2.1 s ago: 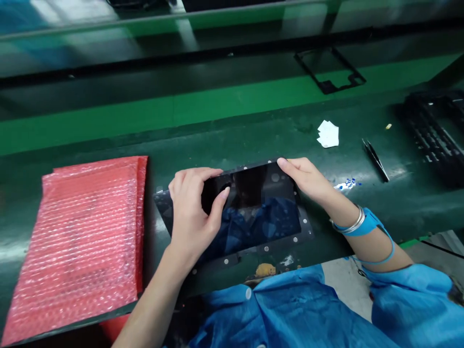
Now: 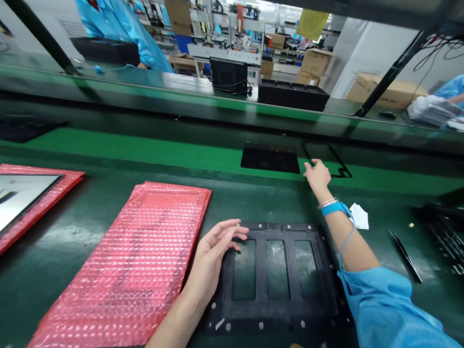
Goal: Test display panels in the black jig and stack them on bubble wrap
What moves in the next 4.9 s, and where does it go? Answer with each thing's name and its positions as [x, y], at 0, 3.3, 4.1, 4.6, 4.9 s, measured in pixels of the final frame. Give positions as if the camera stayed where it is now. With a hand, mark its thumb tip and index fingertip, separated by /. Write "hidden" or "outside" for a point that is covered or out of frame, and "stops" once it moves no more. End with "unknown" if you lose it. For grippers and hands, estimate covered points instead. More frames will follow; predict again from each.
thin black plastic bezel: [326, 159] [270, 264] [270, 263] [270, 267] [269, 268]
right hand: [303, 163]/[306, 164] [308, 286]/[295, 272] [307, 282]/[296, 271] [308, 279]/[297, 270] [309, 278]/[299, 270]

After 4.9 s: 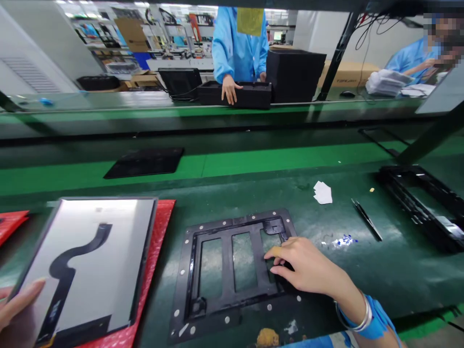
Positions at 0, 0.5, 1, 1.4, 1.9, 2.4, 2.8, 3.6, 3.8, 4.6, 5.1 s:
black glossy display panel: hidden [209, 265] [289, 234] [272, 273] [260, 277] [246, 281] [237, 283] [239, 267] [239, 269] [243, 267] [233, 271]
thin black plastic bezel: [238, 268] [237, 272] [235, 279] hidden hidden hidden hidden hidden hidden hidden hidden
right hand: [273, 268]/[265, 262] [248, 301]/[221, 293] [318, 228]/[318, 214] [291, 255]/[297, 233] [274, 261]/[286, 235] [282, 250]/[291, 227] [275, 247]/[297, 252] [273, 218]/[293, 219] [273, 218]/[290, 219] [273, 212]/[274, 212] [274, 212]/[277, 229]

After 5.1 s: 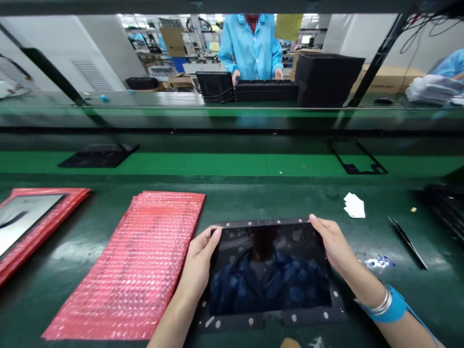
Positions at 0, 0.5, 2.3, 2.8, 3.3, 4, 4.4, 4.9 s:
black glossy display panel: [268, 268] [237, 240] [184, 189] stops
black glossy display panel: hidden hidden [149, 255] [149, 255] [150, 252] [152, 249] [149, 247] [119, 263]
thin black plastic bezel: [356, 157] [356, 157] [314, 155] [288, 160] [268, 254] [265, 274] [262, 268] [264, 279]
pink bubble wrap bag: [138, 263] [138, 263] hidden hidden outside stops
left hand: [223, 227]/[225, 231] [194, 225]/[194, 230] unknown
right hand: [307, 216]/[305, 234] [296, 245]/[298, 253] [298, 167]/[305, 164] [298, 179]/[300, 170] [327, 291]/[312, 286] [319, 305]/[298, 291] [313, 303]/[296, 279] [299, 278]/[291, 278]

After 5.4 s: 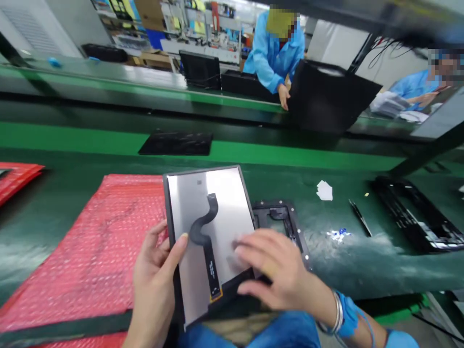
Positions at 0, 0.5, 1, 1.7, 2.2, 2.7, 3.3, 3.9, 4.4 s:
black glossy display panel: [214, 240] [242, 214] [287, 236] [290, 241] [284, 239] [282, 241] [276, 240] [248, 247] [252, 238]
left hand: [198, 235]/[175, 221] [201, 235]/[195, 197] [195, 253]/[194, 229] [214, 263]/[207, 229] [215, 264]/[216, 235] [212, 263]/[219, 241] [214, 262]/[218, 240] [305, 282]/[301, 256] [263, 225]/[262, 209]
right hand: [238, 281]/[235, 250] [282, 234]/[275, 221] [303, 224]/[302, 212] [291, 228]/[293, 214] [295, 228]/[297, 213] [288, 235]/[294, 215] [286, 226]/[310, 239] [281, 208]/[298, 208] [288, 199]/[297, 206]

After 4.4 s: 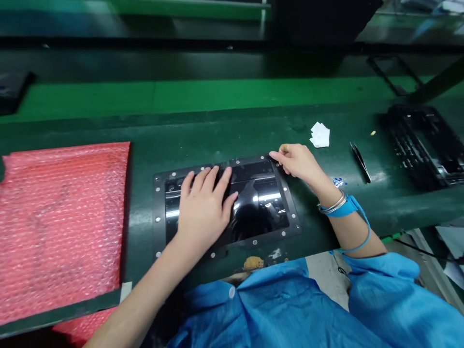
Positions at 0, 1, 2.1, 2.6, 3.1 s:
black glossy display panel: [232, 205] [201, 201] [227, 155] [185, 107] [114, 87]
left hand: [235, 194]/[235, 174] [131, 176]/[121, 185] [175, 188]/[172, 181] [148, 114]/[138, 119] [124, 92]/[115, 89]
right hand: [269, 156]/[281, 164] [262, 152]/[264, 166] [269, 147]/[272, 164] [277, 149]/[268, 145] [273, 168]/[258, 162]

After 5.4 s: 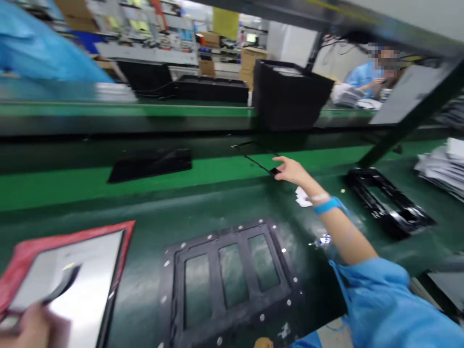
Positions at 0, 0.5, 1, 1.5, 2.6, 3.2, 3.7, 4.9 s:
black glossy display panel: hidden [66, 321] [50, 330] [94, 336] [274, 222] [258, 267] [261, 265] [248, 276]
thin black plastic bezel: [260, 159] [242, 284] [241, 283] [234, 287] [234, 287] hidden hidden hidden
right hand: [277, 179]/[273, 163] [291, 291]/[267, 288] [281, 301]/[261, 293] [242, 332]/[214, 327] [297, 222]/[296, 219] [265, 253]/[273, 242] [268, 249]/[276, 241] [271, 240]/[297, 247]

